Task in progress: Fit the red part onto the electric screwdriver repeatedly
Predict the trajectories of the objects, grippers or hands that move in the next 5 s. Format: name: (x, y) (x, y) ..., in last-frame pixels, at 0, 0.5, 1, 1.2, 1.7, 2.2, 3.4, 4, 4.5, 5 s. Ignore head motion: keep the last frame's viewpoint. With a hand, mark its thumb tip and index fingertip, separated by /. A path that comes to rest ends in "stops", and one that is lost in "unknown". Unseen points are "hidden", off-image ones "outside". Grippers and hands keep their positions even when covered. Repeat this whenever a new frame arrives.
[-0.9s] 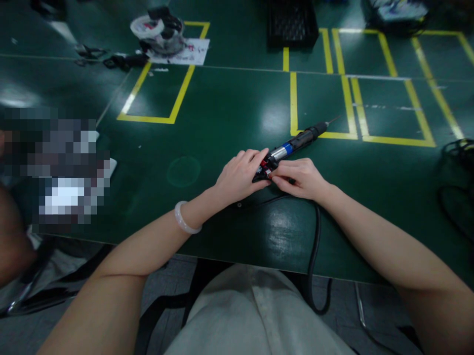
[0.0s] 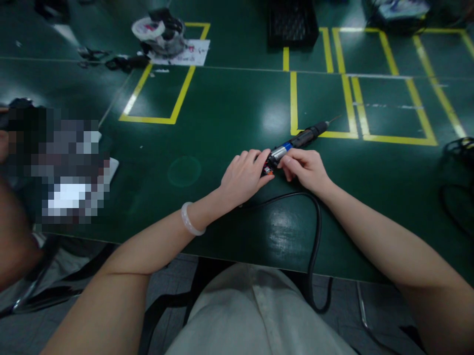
black and blue corded electric screwdriver: (285, 148) (264, 130) (173, 93) (153, 90) (152, 90) (152, 90) (288, 146) stops
small red part: (270, 174) (249, 151) (181, 120) (156, 108) (158, 110) (152, 102) (269, 165) (274, 165) (272, 170) (268, 173)
left hand: (271, 175)/(268, 152) (249, 156)/(248, 132) (183, 111)/(162, 103) (165, 104)/(143, 102) (168, 104)/(143, 103) (161, 99)/(142, 103) (269, 168)/(270, 148) (269, 172)/(268, 147) (268, 175)/(268, 146) (270, 176)/(267, 146)
right hand: (281, 159)/(281, 170) (283, 152)/(284, 167) (280, 153)/(281, 168) (279, 154)/(281, 168) (280, 153)/(281, 167) (278, 151)/(280, 164) (268, 167)/(271, 163) (269, 170)/(273, 167) (270, 175)/(267, 172) (271, 177)/(267, 175)

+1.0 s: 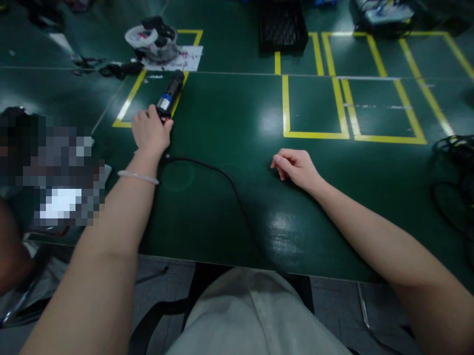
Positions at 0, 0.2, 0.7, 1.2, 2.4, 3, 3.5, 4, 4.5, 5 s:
black and blue corded electric screwdriver: (166, 99) (145, 96) (145, 96) (144, 96) (280, 148) (279, 149) (280, 150) (280, 150) (279, 149) (263, 137)
small red part: (174, 125) (149, 114) (151, 115) (145, 108) (262, 168) (266, 168) (264, 172) (261, 175) (263, 172) (246, 157)
left hand: (176, 116)/(155, 109) (158, 110)/(136, 108) (161, 109)/(136, 109) (153, 105)/(135, 109) (262, 171)/(262, 151) (262, 174)/(261, 150) (261, 177)/(260, 149) (263, 179)/(260, 149) (264, 174)/(261, 149) (247, 161)/(245, 137)
right hand: (272, 156)/(274, 170) (271, 156)/(273, 170) (271, 155)/(273, 169) (269, 153)/(272, 167) (261, 170)/(264, 165) (261, 173)/(265, 169) (263, 178)/(260, 175) (264, 180)/(260, 178) (273, 155)/(277, 169) (273, 152)/(277, 167)

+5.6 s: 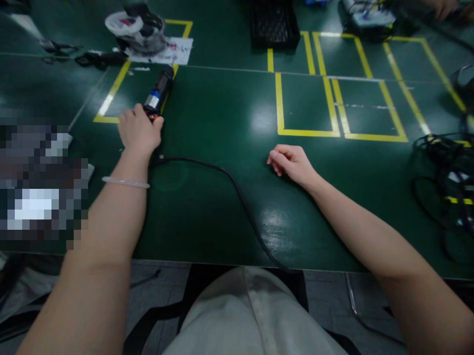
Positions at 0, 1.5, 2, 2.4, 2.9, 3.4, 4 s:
black and blue corded electric screwdriver: (155, 96) (187, 107) (265, 145) (267, 147) stops
small red part: (156, 117) (181, 124) (252, 165) (258, 164) (255, 168) (253, 174) (256, 176)
left hand: (163, 111)/(143, 108) (187, 128)/(176, 122) (250, 168)/(248, 151) (252, 178)/(252, 153) (251, 178)/(253, 153) (249, 178)/(254, 153) (256, 181)/(253, 151)
right hand: (268, 151)/(270, 165) (265, 153)/(268, 165) (258, 171)/(258, 162) (257, 165)/(264, 166) (257, 172)/(261, 168) (258, 181)/(254, 181) (258, 181)/(260, 185)

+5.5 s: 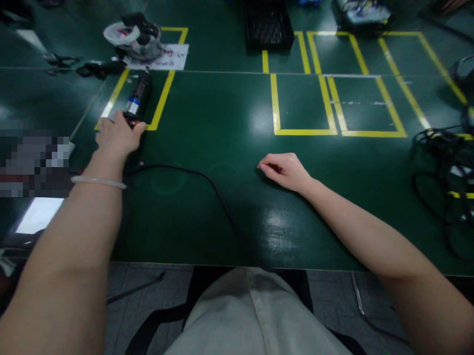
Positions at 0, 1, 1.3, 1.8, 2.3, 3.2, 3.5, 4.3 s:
black and blue corded electric screwdriver: (134, 102) (130, 104) (177, 119) (256, 142) (263, 145) stops
small red part: (136, 122) (128, 118) (173, 138) (248, 164) (259, 166) (258, 174) stops
left hand: (145, 123)/(121, 117) (141, 114)/(124, 115) (181, 138)/(170, 126) (249, 166)/(247, 144) (253, 178)/(253, 149) (252, 178)/(252, 149) (252, 180)/(253, 149) (261, 178)/(253, 148)
right hand: (261, 167)/(260, 172) (259, 163)/(259, 170) (260, 157)/(259, 166) (271, 147)/(258, 154) (257, 164)/(260, 164) (256, 179)/(253, 176) (257, 176)/(255, 174) (257, 173)/(263, 179)

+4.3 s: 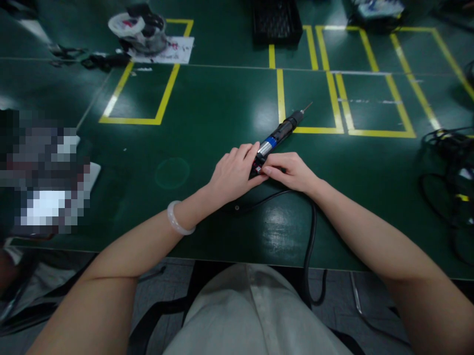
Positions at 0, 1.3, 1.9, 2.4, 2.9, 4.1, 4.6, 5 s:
black and blue corded electric screwdriver: (270, 143) (144, 94) (127, 89) (143, 98) (224, 124) (263, 144) stops
small red part: (263, 172) (149, 113) (139, 107) (142, 110) (218, 143) (256, 164) (255, 173) (254, 172)
left hand: (265, 175)/(258, 145) (162, 109)/(136, 98) (153, 104)/(122, 98) (154, 108)/(139, 110) (220, 147)/(216, 128) (251, 175)/(254, 149) stops
right hand: (262, 170)/(267, 176) (268, 158)/(263, 168) (267, 158)/(262, 169) (265, 158)/(261, 169) (261, 164)/(269, 173) (258, 164)/(262, 163) (258, 177)/(254, 175) (257, 178)/(251, 177)

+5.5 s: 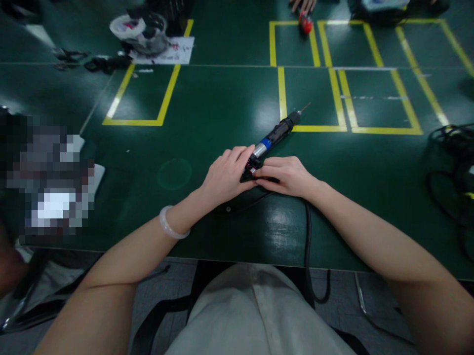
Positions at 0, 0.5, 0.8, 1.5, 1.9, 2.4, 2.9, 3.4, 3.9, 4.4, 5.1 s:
black and blue corded electric screwdriver: (264, 145) (265, 145) (265, 145) (234, 128) (159, 101) (121, 92) (124, 93) (175, 116) (266, 144) (271, 148) (275, 149)
small red part: (255, 172) (256, 172) (255, 171) (227, 154) (163, 122) (133, 109) (132, 108) (177, 133) (256, 165) (263, 164) (258, 172)
left hand: (257, 179)/(254, 148) (254, 176)/(254, 148) (256, 174)/(254, 149) (229, 157)/(224, 130) (171, 124)/(152, 112) (141, 107)/(112, 101) (147, 103)/(120, 104) (182, 138)/(171, 125) (251, 168)/(255, 147) (261, 178)/(263, 149) (259, 176)/(264, 151)
right hand: (257, 182)/(257, 179) (259, 180)/(258, 180) (265, 169)/(261, 168) (269, 162)/(267, 167) (268, 162)/(267, 169) (268, 162)/(267, 168) (267, 162)/(266, 168) (267, 162)/(266, 168) (263, 172)/(259, 163) (262, 164)/(269, 162) (261, 181)/(261, 179)

